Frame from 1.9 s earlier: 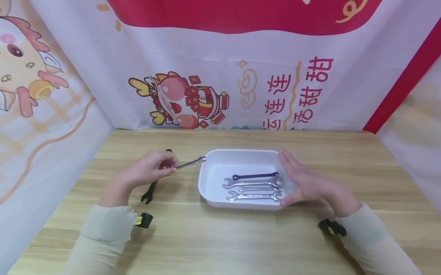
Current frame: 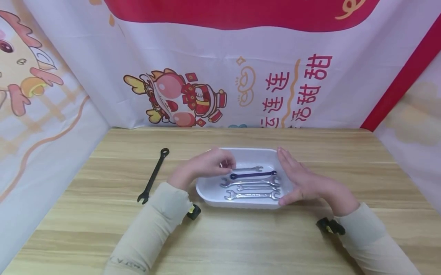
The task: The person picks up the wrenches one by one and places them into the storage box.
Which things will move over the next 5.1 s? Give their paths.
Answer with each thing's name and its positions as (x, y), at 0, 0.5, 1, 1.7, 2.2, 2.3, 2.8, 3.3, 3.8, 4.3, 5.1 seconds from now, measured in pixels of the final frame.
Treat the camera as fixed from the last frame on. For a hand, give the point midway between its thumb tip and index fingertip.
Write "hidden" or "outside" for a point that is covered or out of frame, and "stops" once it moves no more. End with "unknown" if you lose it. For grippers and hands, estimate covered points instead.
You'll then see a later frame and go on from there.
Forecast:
black combination wrench: (154, 175) (154, 175) (154, 175) (154, 175) (154, 175) (154, 175) (154, 175) (154, 175) (154, 175) (154, 175) (161, 180)
left hand: (229, 171) (229, 175) (228, 176) (229, 177) (230, 177) (231, 177) (225, 171) (193, 161) (160, 169) (154, 170) (158, 175)

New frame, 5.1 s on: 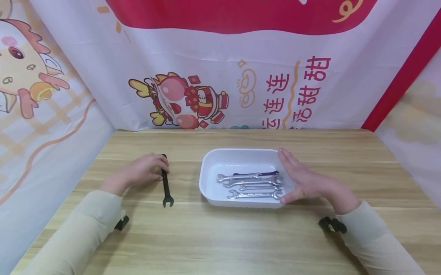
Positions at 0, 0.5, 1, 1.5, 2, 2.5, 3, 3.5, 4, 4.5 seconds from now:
black combination wrench: (165, 180) (168, 184) (170, 185) (172, 185) (172, 185) (164, 179) (160, 170) (165, 161) (177, 156) (191, 156)
left hand: (162, 175) (163, 177) (161, 182) (159, 186) (158, 186) (152, 181) (147, 172) (152, 165) (163, 159) (178, 158)

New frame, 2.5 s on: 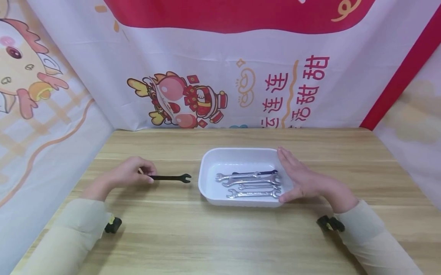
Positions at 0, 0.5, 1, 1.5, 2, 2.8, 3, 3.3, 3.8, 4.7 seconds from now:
black combination wrench: (163, 178) (159, 169) (164, 161) (176, 156) (190, 155) (214, 154) (220, 155) (227, 158) (239, 160) hidden
left hand: (152, 181) (146, 171) (151, 164) (162, 159) (177, 158) (201, 156) (206, 156) (212, 159) (224, 161) unknown

